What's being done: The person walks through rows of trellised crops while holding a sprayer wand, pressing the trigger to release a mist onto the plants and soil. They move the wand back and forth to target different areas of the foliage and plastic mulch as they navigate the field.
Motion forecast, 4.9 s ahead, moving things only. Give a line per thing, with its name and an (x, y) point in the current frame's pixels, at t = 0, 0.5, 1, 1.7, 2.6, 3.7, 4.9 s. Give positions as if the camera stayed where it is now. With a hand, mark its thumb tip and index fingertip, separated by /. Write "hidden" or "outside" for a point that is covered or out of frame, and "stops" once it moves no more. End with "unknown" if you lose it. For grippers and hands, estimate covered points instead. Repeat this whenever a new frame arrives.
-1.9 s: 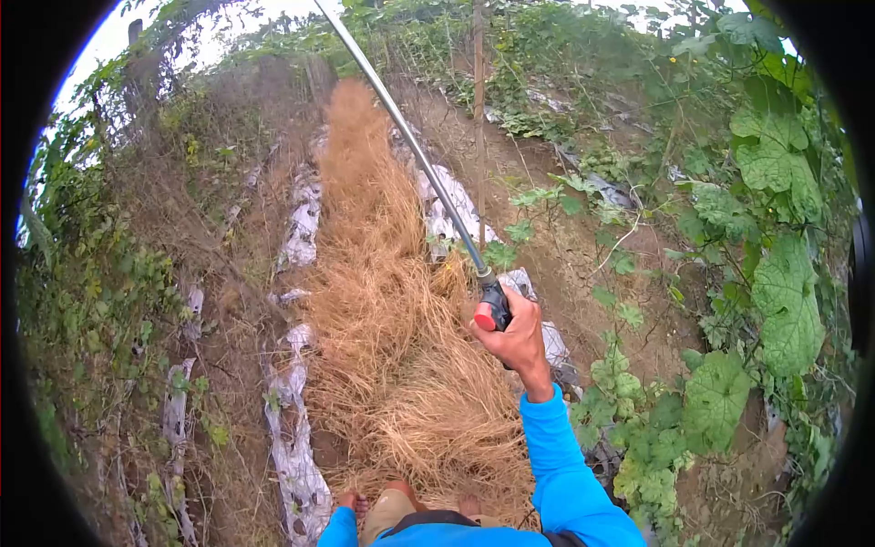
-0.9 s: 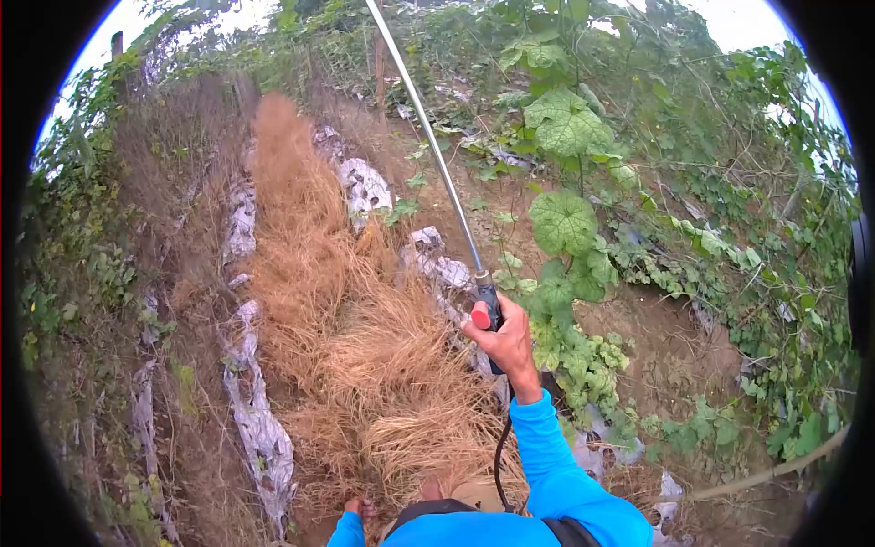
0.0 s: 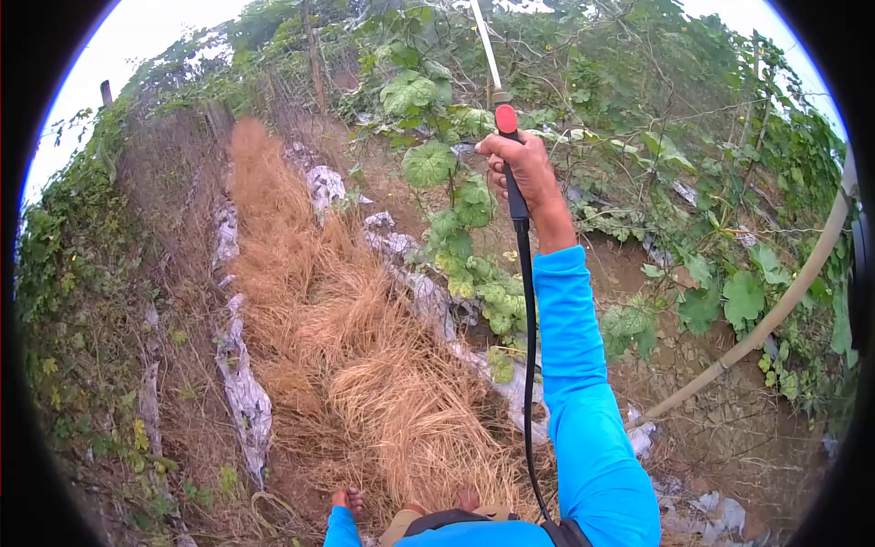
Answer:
metal sprayer wand with black and red trigger handle: (503, 109) (623, 321) (673, 530) hidden hidden hidden hidden
left hand: (347, 488)/(353, 491) outside outside outside outside unknown
right hand: (485, 149)/(491, 156) (590, 360)/(600, 349) outside/(654, 539) unknown

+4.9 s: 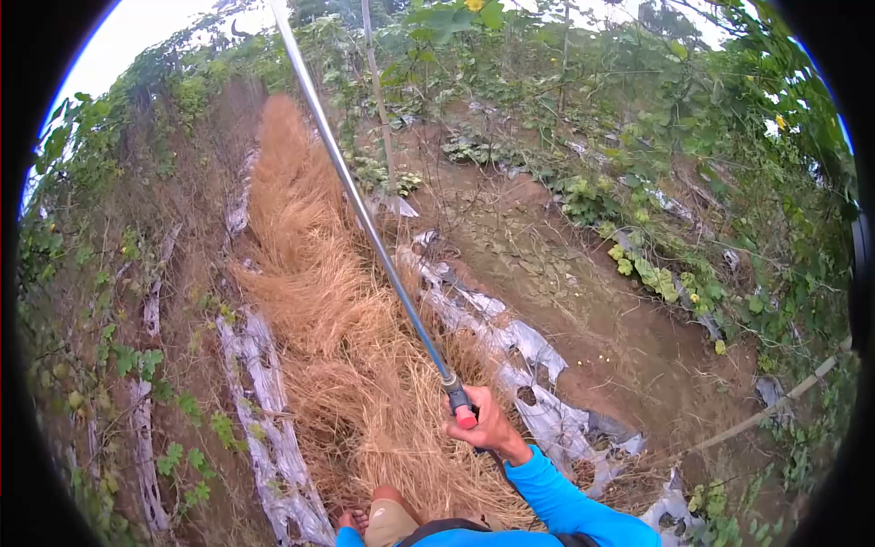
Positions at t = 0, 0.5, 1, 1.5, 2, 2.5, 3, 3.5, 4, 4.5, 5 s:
metal sprayer wand with black and red trigger handle: (457, 397) (549, 519) outside outside hidden hidden hidden hidden hidden hidden hidden
left hand: (352, 508)/(358, 511) (380, 534)/(389, 539) outside outside outside outside unknown
right hand: (446, 425)/(458, 411) (533, 543)/(546, 528) outside outside unknown

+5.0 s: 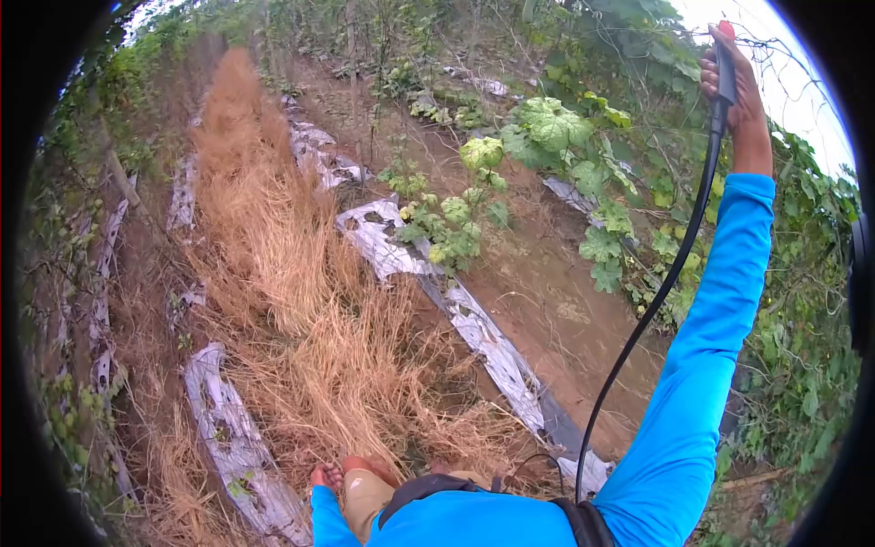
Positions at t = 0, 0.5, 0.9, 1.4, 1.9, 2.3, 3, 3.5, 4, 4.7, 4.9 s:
metal sprayer wand with black and red trigger handle: (720, 52) (846, 222) hidden hidden hidden hidden hidden hidden hidden hidden hidden
left hand: (322, 464)/(329, 465) (339, 510)/(346, 513) outside outside outside outside outside outside outside unknown

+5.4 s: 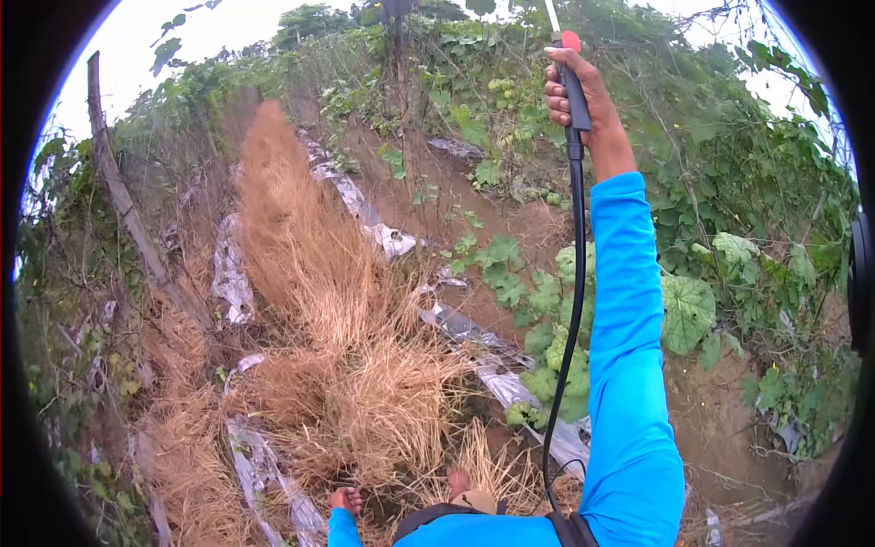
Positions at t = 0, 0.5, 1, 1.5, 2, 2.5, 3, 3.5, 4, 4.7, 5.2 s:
metal sprayer wand with black and red trigger handle: (561, 45) (724, 103) (821, 253) hidden hidden hidden hidden hidden hidden hidden hidden
left hand: (344, 489)/(350, 492) outside outside outside outside unknown
right hand: (556, 55)/(555, 76) (712, 114)/(705, 128) (812, 275)/(798, 277) unknown

